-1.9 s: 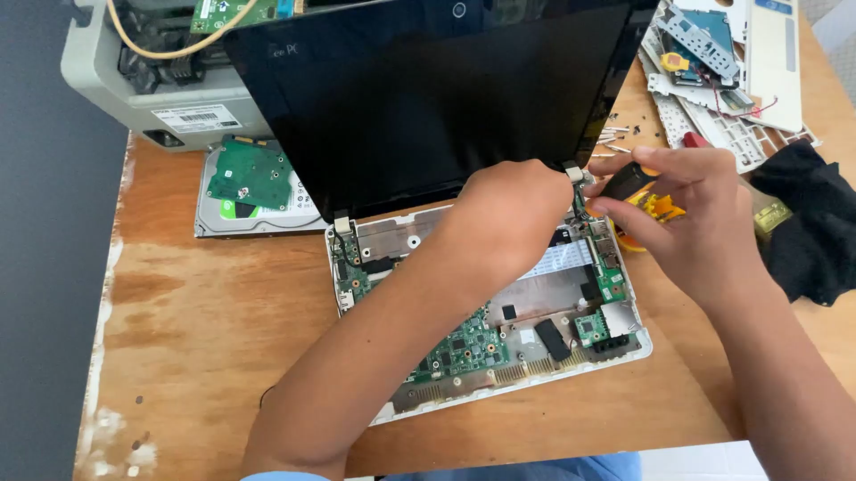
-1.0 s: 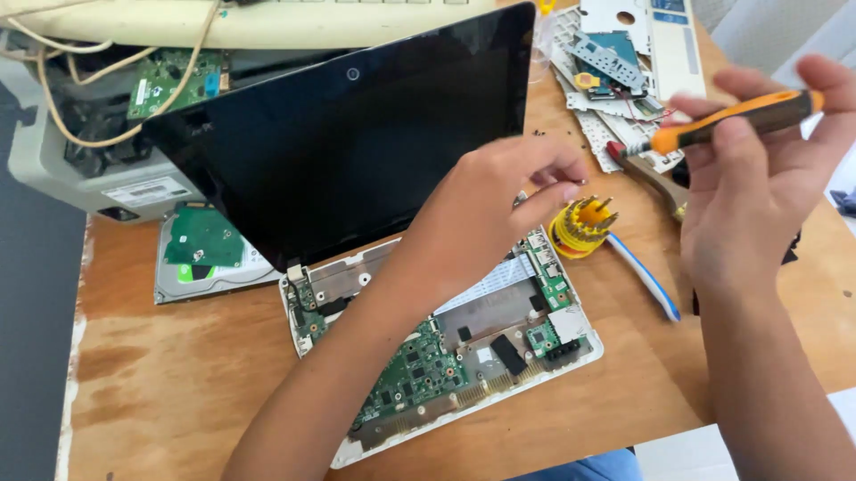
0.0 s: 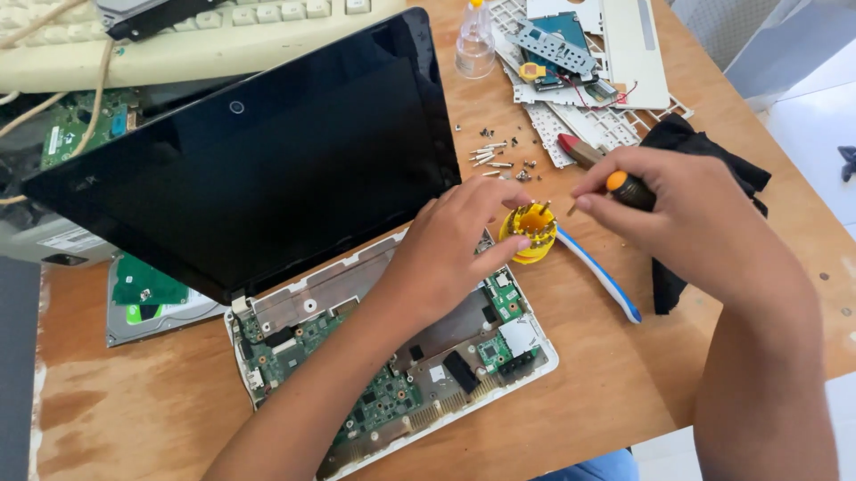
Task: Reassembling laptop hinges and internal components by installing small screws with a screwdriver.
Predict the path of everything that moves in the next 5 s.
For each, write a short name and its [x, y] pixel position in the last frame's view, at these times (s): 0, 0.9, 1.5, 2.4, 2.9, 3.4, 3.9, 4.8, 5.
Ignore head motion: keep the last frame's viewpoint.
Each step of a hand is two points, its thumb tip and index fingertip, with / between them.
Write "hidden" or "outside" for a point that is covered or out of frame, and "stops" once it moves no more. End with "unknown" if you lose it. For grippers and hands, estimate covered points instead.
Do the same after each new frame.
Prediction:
orange and black screwdriver: [631, 191] [590, 211] [588, 200] [623, 166] [639, 156] [639, 155] [620, 150] [494, 186] [475, 196]
metal screwdriver bit: [572, 208] hidden hidden [573, 172] [506, 177] [492, 166] [501, 163] hidden hidden
left hand: [525, 242]/[527, 208] [515, 238]/[518, 207] [501, 229]/[518, 196] [501, 221]/[518, 175] [507, 194]/[521, 180] [490, 175]/[489, 158] [495, 176]/[482, 164] [423, 262]/[419, 243] [421, 256]/[417, 242]
right hand: [578, 201]/[579, 210] [562, 237]/[564, 237] [564, 216]/[567, 226] [592, 179]/[589, 174] [600, 155]/[610, 117] [655, 137]/[674, 71] [660, 137]/[677, 93] [492, 212]/[533, 150] [477, 219]/[501, 165]

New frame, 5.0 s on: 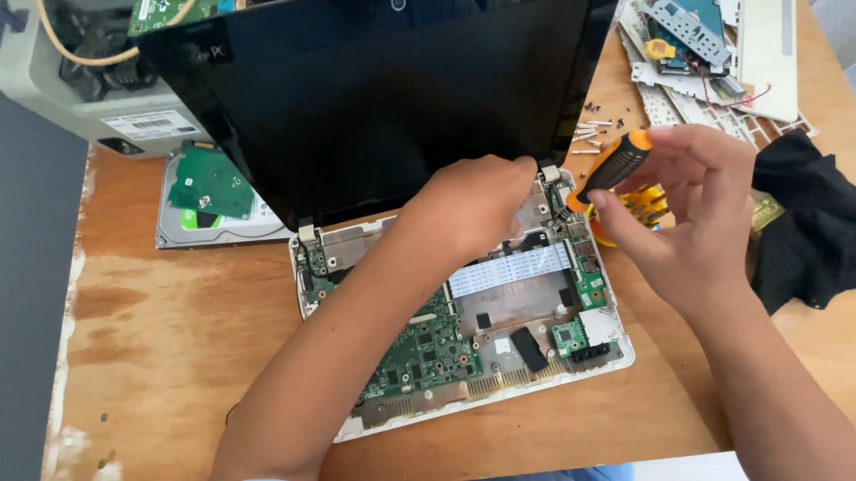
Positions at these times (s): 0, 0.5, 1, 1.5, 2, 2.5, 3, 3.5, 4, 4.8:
orange and black screwdriver: [609, 171] [598, 174] [586, 191] [590, 188] [593, 190] [605, 189] [599, 190] stops
left hand: [504, 225]/[506, 210] [507, 227]/[510, 204] [508, 228]/[514, 200] [554, 215]/[578, 177] [578, 213]/[621, 120] [563, 210]/[615, 120] [569, 214]/[612, 116] [571, 217]/[620, 110] [572, 220]/[619, 120] [574, 228]/[616, 118]
right hand: [597, 197]/[661, 142] [590, 199]/[647, 142] [554, 219]/[619, 174] [569, 209]/[621, 164] [583, 212]/[609, 173] [598, 202]/[645, 168] [603, 195]/[630, 166] [607, 198]/[613, 164] [592, 200]/[620, 164] [578, 195]/[616, 158]

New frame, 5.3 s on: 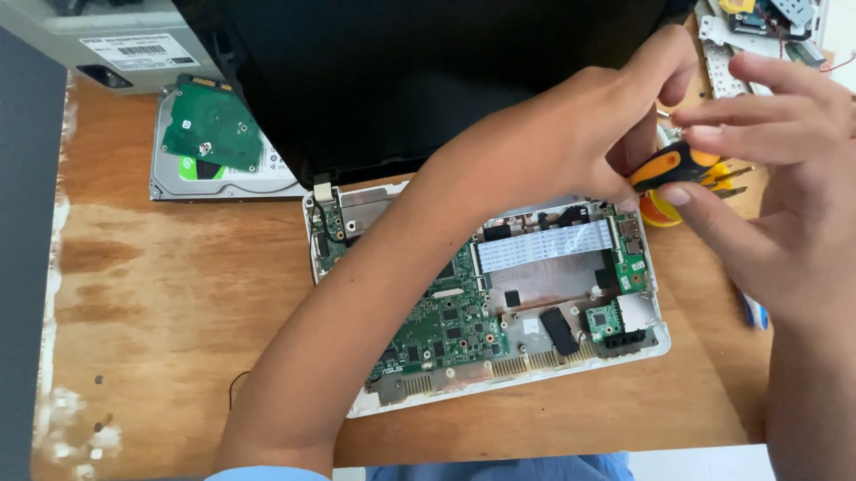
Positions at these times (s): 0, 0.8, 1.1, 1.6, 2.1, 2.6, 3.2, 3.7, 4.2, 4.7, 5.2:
left hand: [645, 210]/[669, 116] [649, 217]/[654, 127] [668, 211]/[663, 119] [640, 204]/[693, 87] [639, 197]/[690, 110] [677, 207]/[685, 105] [653, 207]/[700, 106] [644, 201]/[705, 105] [665, 217]/[677, 108] [649, 204]/[707, 84] [663, 218]/[706, 76]
right hand: [664, 180]/[712, 141] [661, 199]/[687, 134] [646, 189]/[732, 135] [666, 164]/[721, 123] [687, 170]/[687, 136] [694, 193]/[723, 134] [708, 181]/[708, 158] [672, 184]/[706, 140] [637, 215]/[678, 146] [689, 174]/[706, 133] [673, 181]/[718, 137]

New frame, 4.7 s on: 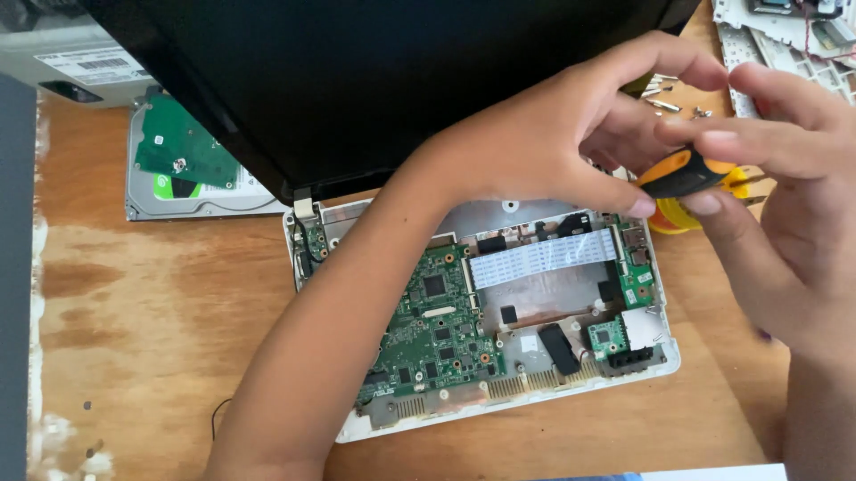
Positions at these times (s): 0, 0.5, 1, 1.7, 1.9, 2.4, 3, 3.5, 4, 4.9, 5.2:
orange and black screwdriver: [682, 172] [678, 172] [677, 169] [694, 160] [694, 161] [692, 161] [685, 170] [691, 166] [681, 173] stops
left hand: [654, 220]/[720, 86] [670, 235]/[719, 75] [650, 213]/[722, 99] [645, 189]/[719, 104] [652, 188]/[717, 104] [651, 191]/[717, 109] [645, 204]/[711, 121] [639, 197]/[703, 107] [657, 217]/[699, 129] [646, 216]/[695, 133] [643, 214]/[696, 129]
right hand: [699, 186]/[719, 143] [681, 193]/[732, 145] [686, 184]/[722, 139] [693, 182]/[740, 113] [691, 180]/[738, 117] [688, 182]/[737, 118] [669, 188]/[747, 143] [709, 179]/[737, 127] [668, 190]/[738, 149] [686, 179]/[717, 135] [708, 177]/[716, 119]

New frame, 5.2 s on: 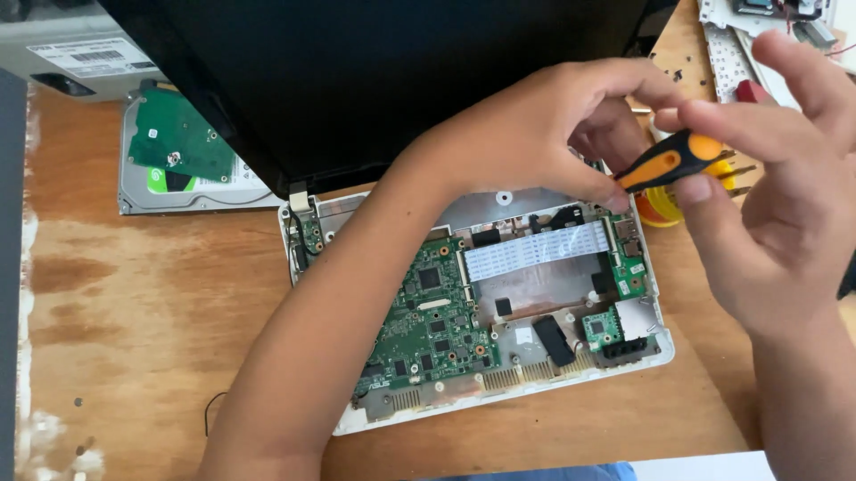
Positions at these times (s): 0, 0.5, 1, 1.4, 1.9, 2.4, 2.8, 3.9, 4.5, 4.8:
orange and black screwdriver: [666, 160] [656, 167] [672, 156] [661, 153] [668, 160] [671, 154] [674, 156] [693, 145] [684, 145] [689, 133]
left hand: [633, 204]/[682, 121] [639, 220]/[676, 133] [632, 196]/[683, 105] [644, 213]/[686, 127] [646, 210]/[683, 128] [649, 210]/[679, 127] [648, 207]/[677, 124] [644, 188]/[678, 127] [643, 181]/[680, 131] [643, 178]/[676, 137]
right hand: [694, 168]/[702, 111] [629, 175]/[690, 127] [682, 168]/[714, 117] [673, 162]/[725, 119] [681, 167]/[697, 120] [678, 173]/[725, 119] [667, 170]/[721, 123] [669, 161]/[741, 101] [650, 160]/[730, 102] [666, 145]/[737, 101]

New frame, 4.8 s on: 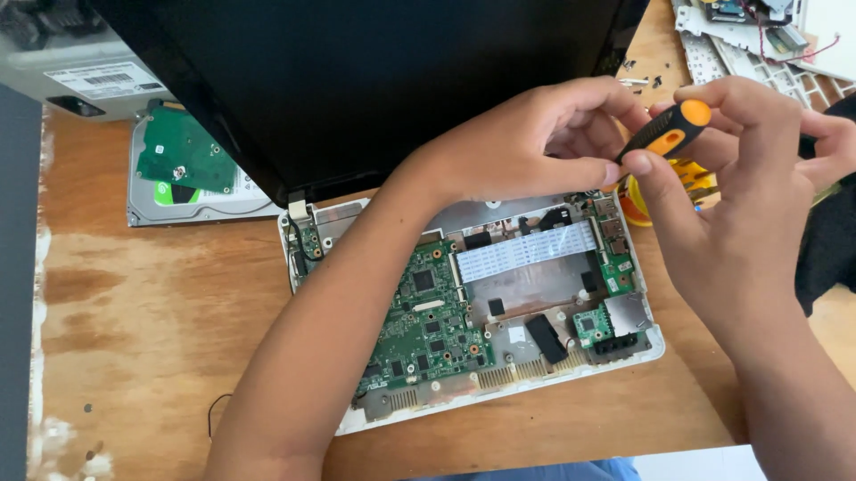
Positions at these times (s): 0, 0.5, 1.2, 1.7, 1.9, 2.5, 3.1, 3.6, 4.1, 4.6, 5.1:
orange and black screwdriver: [661, 135] [661, 132] [649, 159] [643, 156] [649, 159] [646, 177] [646, 170] [636, 167] stops
left hand: [620, 177]/[648, 138] [620, 178]/[640, 147] [599, 154]/[649, 124] [606, 163]/[658, 119] [610, 187]/[642, 142] [610, 215]/[628, 155] [612, 203]/[656, 135] [617, 224]/[629, 131] [607, 220]/[617, 126] [604, 218]/[626, 143] [624, 224]/[630, 144]
right hand: [640, 147]/[702, 103] [645, 133]/[706, 106] [632, 164]/[697, 115] [627, 167]/[687, 116] [636, 171]/[731, 97] [639, 177]/[676, 142] [645, 184]/[693, 137] [652, 170]/[663, 132] [643, 176]/[661, 133] [648, 178]/[694, 136] [597, 190]/[675, 151]

